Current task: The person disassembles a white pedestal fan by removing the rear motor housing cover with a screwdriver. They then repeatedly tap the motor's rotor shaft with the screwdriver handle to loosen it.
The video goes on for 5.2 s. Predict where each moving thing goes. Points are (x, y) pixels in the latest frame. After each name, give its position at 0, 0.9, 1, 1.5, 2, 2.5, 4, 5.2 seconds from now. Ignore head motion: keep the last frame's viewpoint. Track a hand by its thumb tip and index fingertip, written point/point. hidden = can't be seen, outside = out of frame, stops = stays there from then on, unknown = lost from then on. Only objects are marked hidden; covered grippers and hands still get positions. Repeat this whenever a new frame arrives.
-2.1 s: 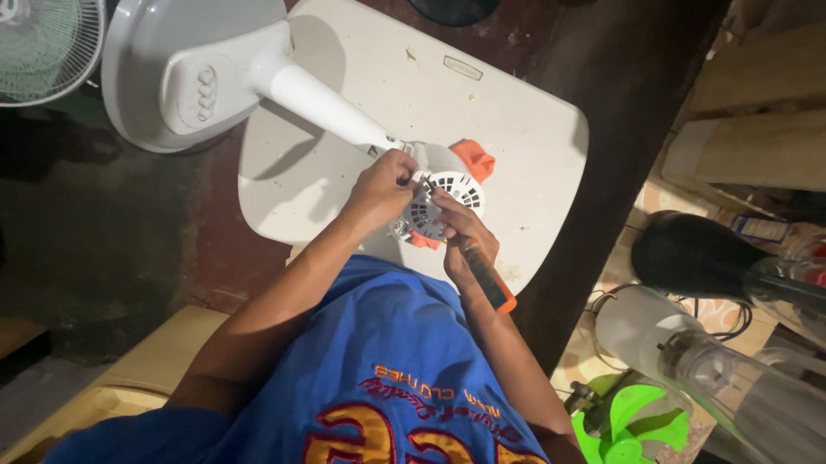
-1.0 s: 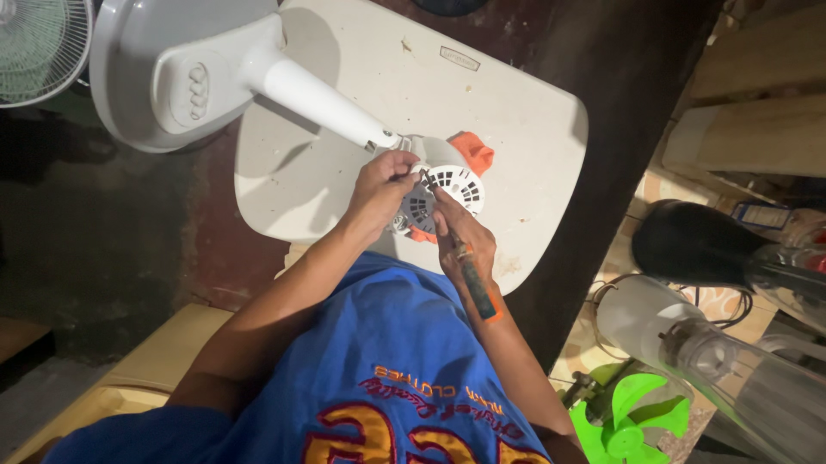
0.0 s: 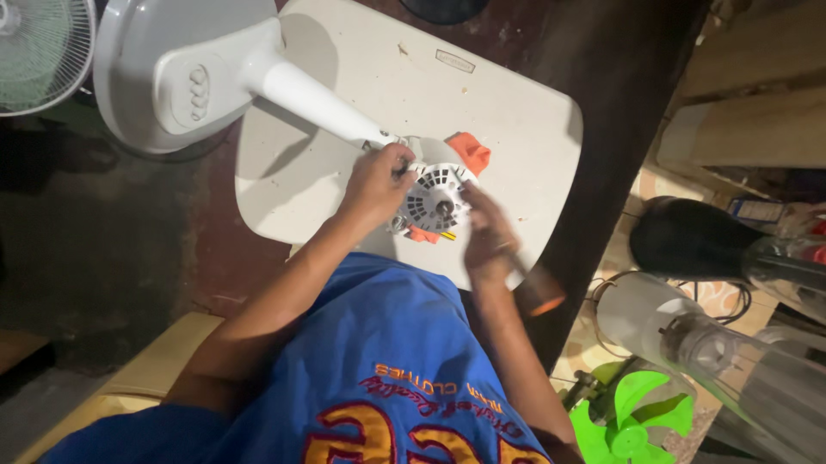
orange and black screwdriver: (511, 256) (559, 107) (556, 102) (532, 78) (534, 102) (552, 106) (529, 86) (527, 208)
left hand: (415, 174)/(410, 152) (454, 176)/(460, 153) (457, 178)/(461, 153) (454, 176)/(454, 156) (449, 175)/(451, 155) (449, 176)/(452, 156) (454, 185)/(451, 160) (432, 176)/(450, 154)
right hand: (471, 207)/(469, 194) (531, 113)/(517, 124) (530, 109)/(515, 122) (506, 96)/(500, 109) (504, 119)/(497, 126) (528, 115)/(516, 126) (504, 102)/(498, 118) (494, 176)/(488, 178)

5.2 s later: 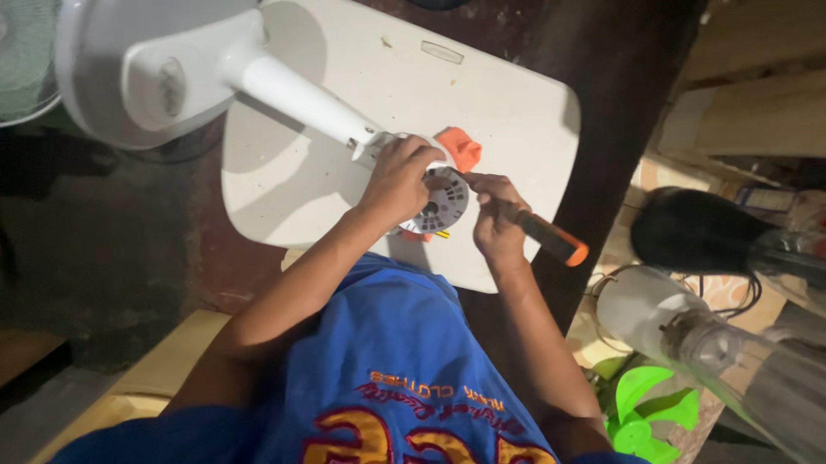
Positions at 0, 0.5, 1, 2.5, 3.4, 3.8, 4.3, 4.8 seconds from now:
orange and black screwdriver: (519, 217) (536, 111) (512, 98) (537, 139) (494, 248) (546, 158) (529, 116) (521, 112)
white pedestal fan: (263, 77) (261, 83) (266, 83) (276, 87) (275, 91) stops
left hand: (423, 180)/(441, 158) (441, 190)/(444, 166) (445, 192)/(444, 167) (445, 190)/(445, 169) (436, 182)/(448, 163) (446, 188)/(449, 161) stops
right hand: (485, 183)/(479, 185) (501, 126)/(493, 140) (489, 117)/(482, 132) (489, 153)/(484, 163) (478, 203)/(464, 190) (495, 162)/(488, 168) (484, 138)/(481, 150) (479, 138)/(477, 148)

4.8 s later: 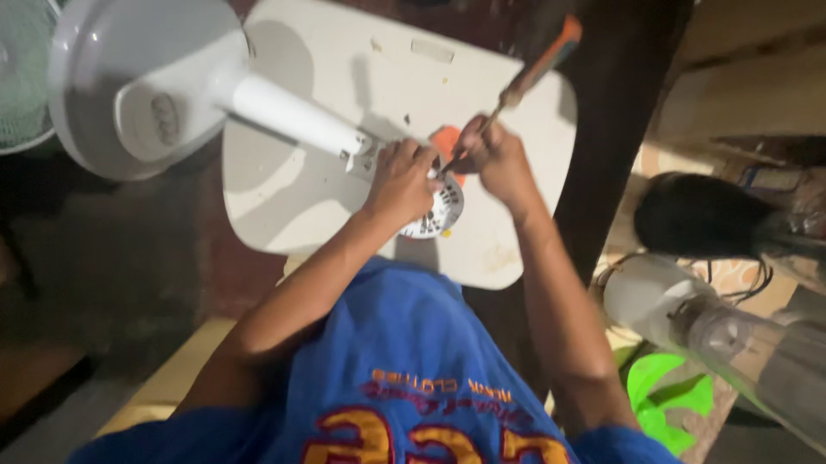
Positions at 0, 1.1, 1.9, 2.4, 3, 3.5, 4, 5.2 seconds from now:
orange and black screwdriver: (507, 101) (514, 108) (513, 102) (502, 85) (510, 110) (507, 108) (509, 182) (536, 197)
white pedestal fan: (256, 98) (255, 103) (251, 98) (250, 102) (242, 102) (236, 94) (246, 101) (245, 111)
left hand: (439, 181)/(436, 160) (438, 185)/(435, 161) (433, 188)/(432, 163) (439, 196)/(430, 167) (435, 193)/(429, 169) (431, 186)/(427, 167) (419, 190)/(428, 168) (431, 206)/(425, 181)
right hand: (466, 130)/(466, 139) (471, 134)/(470, 144) (466, 135)/(466, 145) (463, 124)/(460, 136) (465, 139)/(461, 150) (464, 140)/(460, 148) (457, 177)/(451, 178) (488, 191)/(474, 194)

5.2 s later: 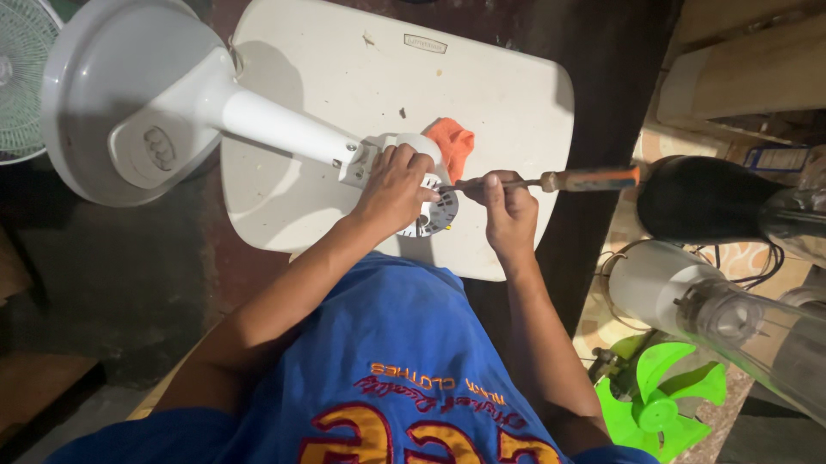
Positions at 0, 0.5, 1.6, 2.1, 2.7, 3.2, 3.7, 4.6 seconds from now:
orange and black screwdriver: (542, 182) (529, 189) (522, 232) (526, 235) (541, 224) (542, 187) (518, 228) (534, 211)
left hand: (436, 197)/(429, 172) (434, 196)/(431, 170) (430, 180)/(430, 165) (428, 197)/(441, 179) (432, 196)/(437, 185) (433, 195)/(432, 179) (425, 196)/(433, 178) (432, 194)/(438, 177)
right hand: (493, 178)/(479, 182) (480, 182)/(469, 181) (487, 205)/(476, 199) (490, 205)/(479, 199) (503, 198)/(488, 196) (492, 178)/(485, 181) (471, 193)/(470, 192) (490, 193)/(478, 190)

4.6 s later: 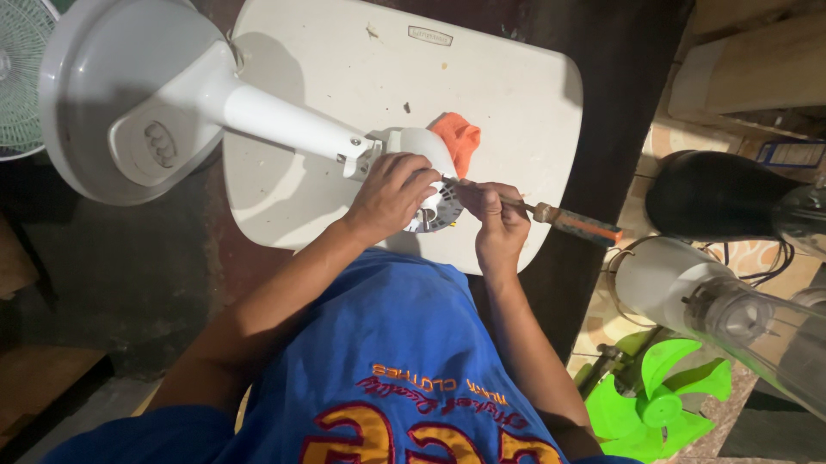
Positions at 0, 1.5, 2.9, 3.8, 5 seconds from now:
orange and black screwdriver: (536, 210) (531, 214) (516, 250) (538, 129) (505, 165)
right hand: (491, 192)/(478, 189) (489, 194)/(477, 190) (475, 205)/(469, 196) (492, 146)/(482, 153) (459, 178)/(454, 175)

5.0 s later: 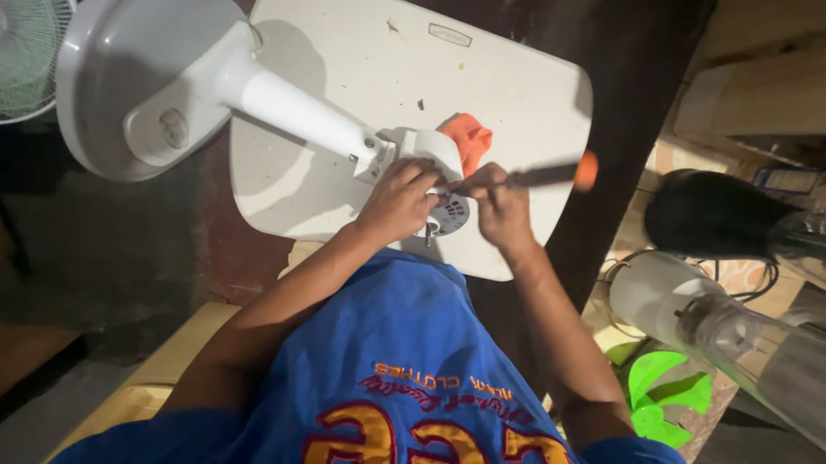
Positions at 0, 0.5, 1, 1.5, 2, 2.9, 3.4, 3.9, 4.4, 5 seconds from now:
orange and black screwdriver: (519, 179) (533, 224) (521, 178) (485, 262) (539, 215) (534, 120) (484, 242) (481, 252) (527, 177) (507, 129)
left hand: (440, 201)/(440, 185) (432, 196)/(442, 181) (433, 199)/(441, 189) (445, 180)/(451, 167) (437, 173)/(448, 160) (458, 197)/(450, 164) (445, 176)/(447, 151) (417, 185)/(405, 155) (418, 181)/(407, 154) (423, 180)/(407, 153)
right hand: (473, 189)/(467, 185) (478, 204)/(470, 197) (471, 184)/(471, 187) (471, 211)/(462, 203) (484, 185)/(477, 178) (478, 146)/(487, 154) (458, 190)/(453, 180) (457, 197)/(456, 194) (469, 165)/(470, 169) (446, 140)/(446, 152)

